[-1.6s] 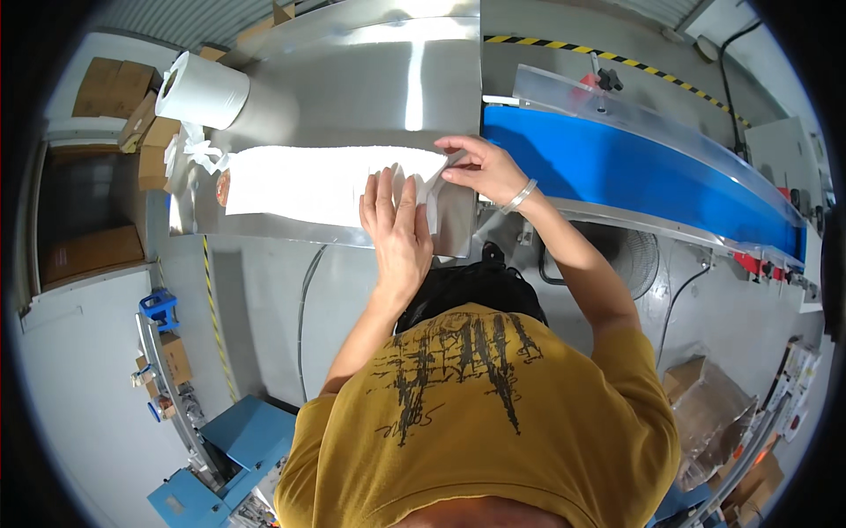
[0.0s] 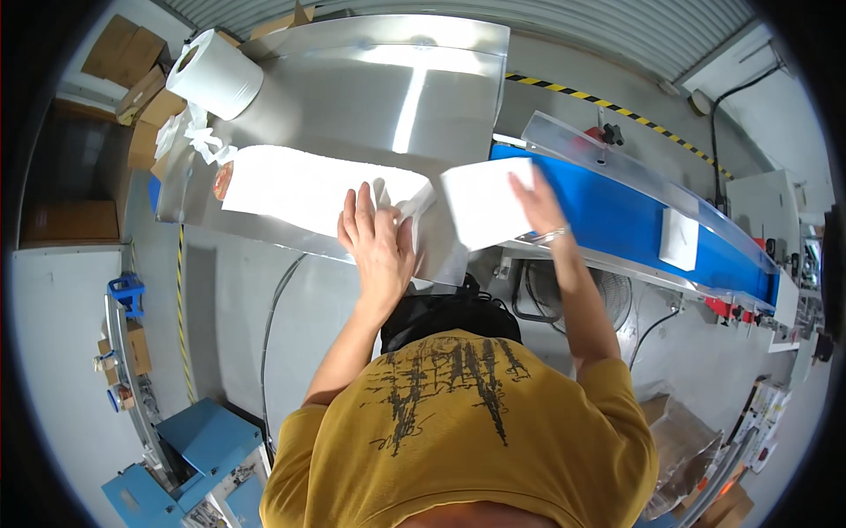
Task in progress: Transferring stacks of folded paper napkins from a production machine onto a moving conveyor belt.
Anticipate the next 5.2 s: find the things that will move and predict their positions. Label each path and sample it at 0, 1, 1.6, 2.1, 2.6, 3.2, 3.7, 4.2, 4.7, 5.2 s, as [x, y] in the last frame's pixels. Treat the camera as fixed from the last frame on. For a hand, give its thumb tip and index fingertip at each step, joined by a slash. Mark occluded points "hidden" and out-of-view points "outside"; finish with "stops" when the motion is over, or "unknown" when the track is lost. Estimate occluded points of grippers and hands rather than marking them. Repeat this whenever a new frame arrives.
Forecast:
white napkin stack: [488, 202] [741, 260] [741, 260] [741, 260] [741, 260] hidden hidden hidden hidden hidden
white napkin stack: hidden [555, 192] [712, 250] [712, 250] [712, 250] [712, 250] [712, 250] hidden hidden hidden
white napkin stack: hidden hidden [438, 197] [609, 205] [609, 205] [609, 205] [609, 205] [609, 205] hidden hidden
white napkin stack: hidden hidden hidden [323, 177] [544, 180] [688, 234] [688, 234] [688, 234] [688, 234] hidden
white napkin stack: hidden hidden hidden hidden hidden [453, 186] [707, 244] stops
white napkin stack: hidden hidden hidden hidden hidden hidden [293, 176] [554, 189] [585, 190] [585, 190]
white napkin stack: hidden hidden hidden hidden hidden hidden hidden hidden [285, 169] [573, 178]
left hand: [404, 222]/[397, 202] [393, 222]/[388, 199] [387, 219]/[380, 195] [383, 223]/[384, 205] [373, 216]/[370, 195] [353, 215]/[347, 191] [365, 219]/[367, 198] [354, 205]/[350, 186] [355, 207]/[344, 188] [344, 212]/[346, 195]
right hand: [512, 179]/[515, 176] [570, 186]/[585, 181] [472, 184]/[475, 171] [468, 203]/[470, 165] [569, 179]/[581, 180] [490, 174]/[499, 175] [406, 209]/[398, 172] [573, 185]/[591, 186] [405, 183]/[406, 172] [490, 184]/[507, 153]

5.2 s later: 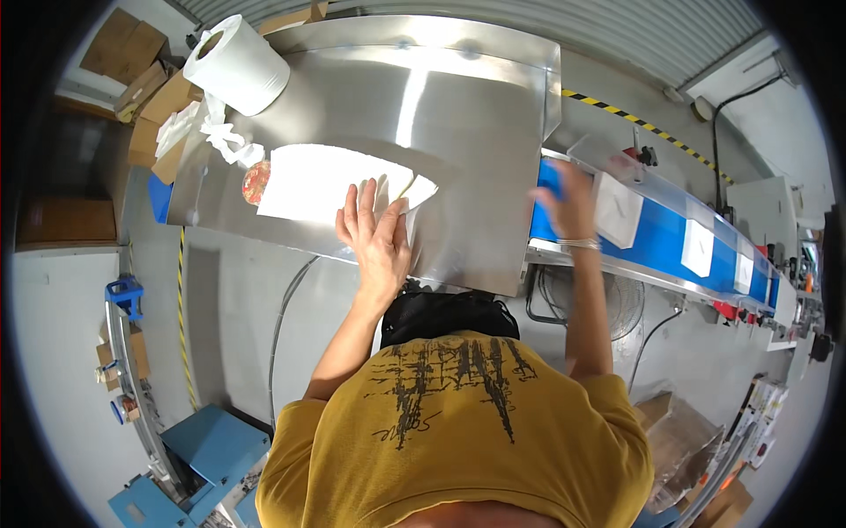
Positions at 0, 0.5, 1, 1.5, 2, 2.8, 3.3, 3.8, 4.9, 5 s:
white napkin stack: [418, 191] [555, 192] [725, 250] [725, 250] [725, 250] [725, 250] [725, 250] hidden hidden hidden
white napkin stack: hidden hidden [419, 184] [708, 239] [708, 239] [708, 239] [708, 239] [708, 239] hidden hidden
white napkin stack: hidden hidden hidden [384, 174] [532, 186] [684, 233] stops
white napkin stack: hidden hidden hidden hidden hidden [507, 186] [726, 268] stops
white napkin stack: hidden hidden hidden hidden hidden hidden [351, 176] [568, 202] [678, 245] [678, 245]
left hand: [397, 222]/[401, 205] [384, 214]/[381, 190] [391, 216]/[384, 190] [375, 216]/[381, 197] [362, 208]/[359, 184] [350, 203]/[344, 179] [357, 206]/[360, 189] [344, 200]/[345, 178] [333, 204]/[335, 186] [333, 204]/[335, 187]
right hand: [537, 197]/[555, 168] [567, 197]/[580, 183] [430, 201]/[431, 178] [534, 187]/[554, 163] [549, 201]/[555, 183] [543, 200]/[538, 175] [404, 192]/[399, 157] [581, 199]/[599, 197] [445, 185]/[447, 151] [423, 187]/[422, 153]

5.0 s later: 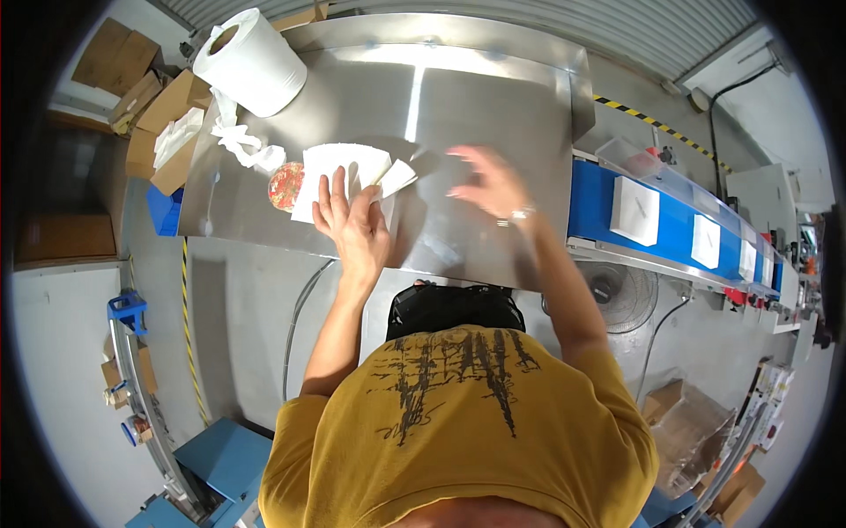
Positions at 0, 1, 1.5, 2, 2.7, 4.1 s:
row of folded white napkins: [340, 174] [340, 174] [340, 174] [340, 174] [349, 186] [502, 207]
white napkin stack: [397, 177] [637, 216] [637, 216] [637, 216] [637, 216] hidden
white napkin stack: hidden [385, 179] [577, 193] [656, 217] stops
white napkin stack: hidden hidden hidden [359, 180] [527, 187] [740, 260]
left hand: [374, 208]/[376, 191] [362, 205]/[365, 188] [341, 200]/[336, 176] [347, 206]/[352, 187] [335, 193]/[336, 185] [478, 228]/[479, 201]
right hand: [464, 190]/[463, 155] [415, 191]/[408, 156] [590, 188]/[597, 187] [398, 195]/[391, 156] [517, 167]/[526, 163] [625, 213]/[635, 201]

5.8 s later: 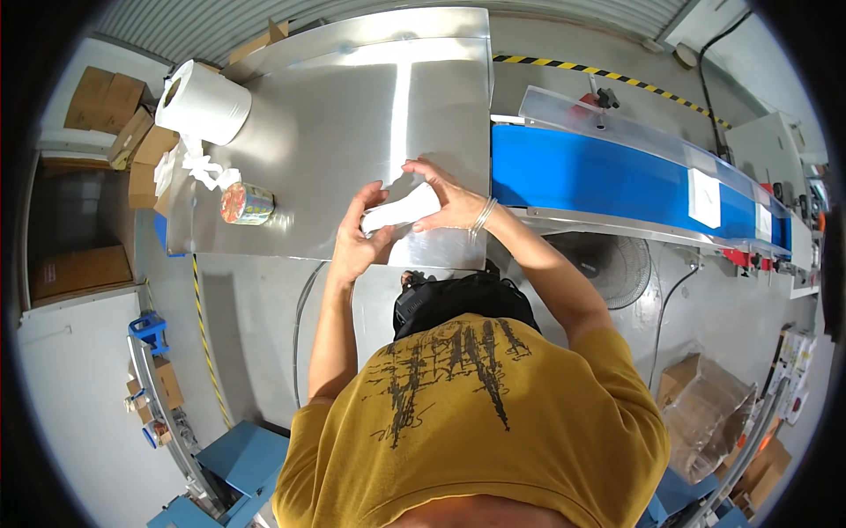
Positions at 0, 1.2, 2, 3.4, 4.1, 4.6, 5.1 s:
row of folded white napkins: [400, 210] [720, 201] hidden hidden hidden hidden hidden
left hand: [390, 226]/[381, 187] [441, 195]/[438, 180] [488, 184]/[495, 160] outside [495, 513]/[513, 518] [482, 518]/[501, 519] outside
right hand: [419, 227]/[404, 170] [683, 193]/[703, 186] [444, 308]/[452, 303] [334, 415]/[335, 411] [389, 459]/[390, 456] [413, 526]/[412, 521] outside

